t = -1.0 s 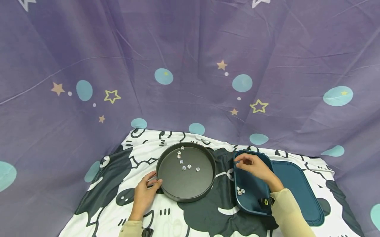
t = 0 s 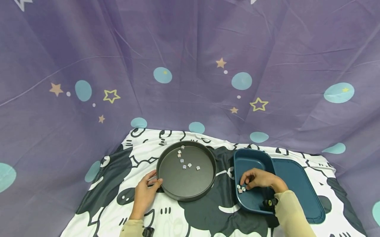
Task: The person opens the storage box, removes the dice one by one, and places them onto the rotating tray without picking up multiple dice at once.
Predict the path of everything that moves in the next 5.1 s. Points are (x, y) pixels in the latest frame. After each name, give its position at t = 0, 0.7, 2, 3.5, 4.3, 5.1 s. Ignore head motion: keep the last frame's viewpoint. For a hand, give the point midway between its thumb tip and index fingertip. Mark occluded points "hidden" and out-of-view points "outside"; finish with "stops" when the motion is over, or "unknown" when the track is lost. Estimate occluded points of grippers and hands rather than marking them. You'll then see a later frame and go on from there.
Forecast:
small white die: (243, 189) (244, 189) (239, 170) (193, 148) (185, 149) (186, 159)
right hand: (240, 187) (240, 190) (235, 170) (189, 148) (180, 150) (187, 149)

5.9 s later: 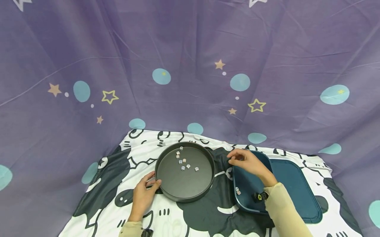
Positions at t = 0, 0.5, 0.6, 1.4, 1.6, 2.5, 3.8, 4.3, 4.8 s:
small white die: (237, 189) (237, 189) (237, 189) (237, 189) (237, 189) (237, 183) (233, 165) (222, 159) (207, 153)
right hand: (224, 160) (234, 174) (234, 177) (234, 190) (234, 190) (233, 184) (229, 165) (218, 159) (204, 154)

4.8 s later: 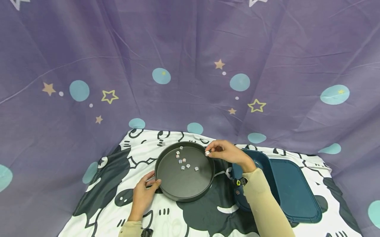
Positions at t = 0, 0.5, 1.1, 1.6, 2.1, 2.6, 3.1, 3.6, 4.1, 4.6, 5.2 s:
small white die: (207, 153) (194, 153) (186, 152) (184, 157) (184, 174) stops
right hand: (204, 154) (189, 154) (181, 153) (178, 151) (188, 150) (208, 151) (222, 158) (233, 169) (234, 188) (235, 193) (234, 193)

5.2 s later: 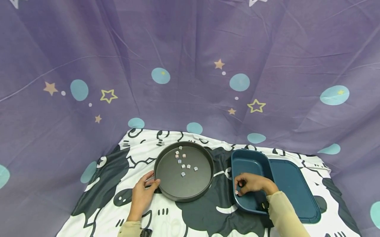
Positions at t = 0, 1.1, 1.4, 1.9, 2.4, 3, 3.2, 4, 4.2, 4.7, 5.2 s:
small white die: (236, 192) (236, 190) (238, 185) (238, 173) (227, 164) (207, 153) (201, 152) (187, 150) (185, 150) (185, 163) (185, 163)
right hand: (233, 194) (233, 191) (234, 186) (234, 174) (223, 164) (203, 154) (197, 153) (182, 151) stops

